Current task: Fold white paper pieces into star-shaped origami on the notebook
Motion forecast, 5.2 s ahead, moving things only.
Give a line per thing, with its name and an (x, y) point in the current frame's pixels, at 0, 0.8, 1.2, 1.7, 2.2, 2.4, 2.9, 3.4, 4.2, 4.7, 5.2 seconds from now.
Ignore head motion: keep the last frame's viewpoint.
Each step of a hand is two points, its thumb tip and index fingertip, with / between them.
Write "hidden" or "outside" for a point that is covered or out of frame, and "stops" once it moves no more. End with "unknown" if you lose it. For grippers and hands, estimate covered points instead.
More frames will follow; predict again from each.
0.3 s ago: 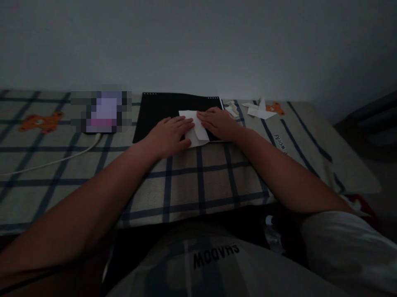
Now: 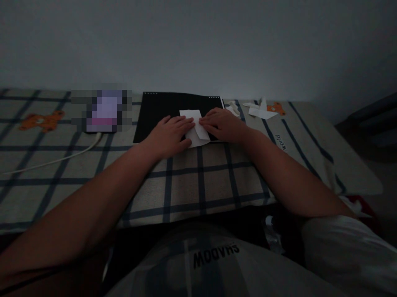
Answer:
white folded paper sheet: (194, 129) (192, 125) (192, 124) (192, 125) (190, 123) (189, 121) (189, 120) (189, 120) (193, 125) (192, 128) (191, 119)
left hand: (189, 140)/(197, 124) (194, 141)/(195, 123) (195, 143)/(195, 123) (197, 145)/(195, 122) (197, 145)/(194, 120) (197, 146)/(194, 121) (199, 145)/(195, 122) (199, 145)/(194, 122) (196, 147)/(197, 129) (196, 149)/(196, 128) (181, 114)/(183, 117)

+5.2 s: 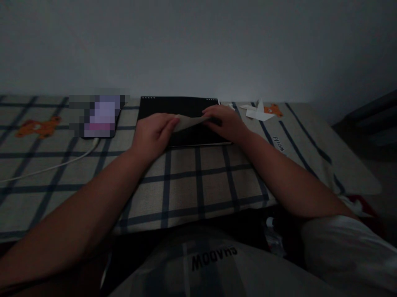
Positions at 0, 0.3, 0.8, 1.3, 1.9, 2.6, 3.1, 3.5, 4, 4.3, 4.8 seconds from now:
white folded paper sheet: (189, 122) (191, 118) (191, 131) (190, 130) (192, 132) (192, 133) (191, 131) (192, 132) stops
left hand: (178, 118)/(181, 121) (172, 112)/(168, 102) (179, 130)/(179, 120) (175, 132)/(175, 121) (174, 130)/(184, 127) (183, 142)/(186, 131) (180, 130)/(182, 131) (181, 131)/(183, 130) (194, 147)/(197, 130) (197, 152)/(198, 130) (198, 155)/(197, 130)
right hand: (205, 124)/(198, 119) (206, 117)/(203, 109) (204, 128)/(201, 118) (208, 125)/(202, 120) (214, 127)/(206, 128) (207, 136)/(206, 134) (205, 126)/(201, 128) (204, 126)/(202, 129) (204, 127)/(202, 130) (203, 126)/(204, 131) (202, 137)/(200, 138)

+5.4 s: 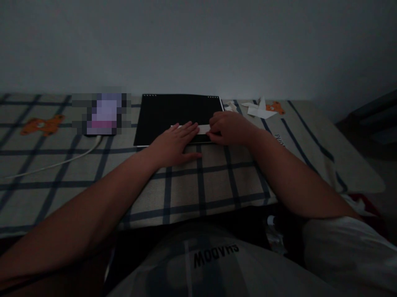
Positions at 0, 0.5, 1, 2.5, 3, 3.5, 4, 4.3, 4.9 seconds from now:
white folded paper sheet: (195, 130) (196, 130) (195, 133) (189, 109) (190, 100) (187, 99) (182, 104) (175, 98) (191, 111)
left hand: (200, 154)/(198, 128) (200, 154)/(198, 128) (192, 137)/(194, 134) (187, 124)/(184, 123) (187, 124)/(185, 124) (187, 124)/(184, 124) (186, 119)/(181, 117) (187, 114)/(183, 117) (188, 123)/(178, 126)
right hand: (208, 134)/(212, 138) (215, 128)/(219, 132) (205, 130)/(202, 130) (193, 124)/(194, 126) (193, 130)/(194, 125) (194, 134)/(191, 128) (190, 138)/(181, 116) (196, 113)/(190, 113) (196, 115)/(207, 117)

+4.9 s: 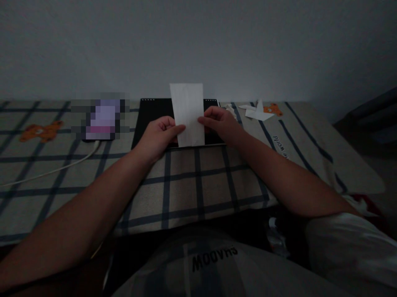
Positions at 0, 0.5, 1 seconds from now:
white folded paper sheet: (189, 115) (186, 122) (193, 125)
left hand: (186, 127)/(176, 130) (191, 131)/(187, 124) (184, 131)/(179, 108)

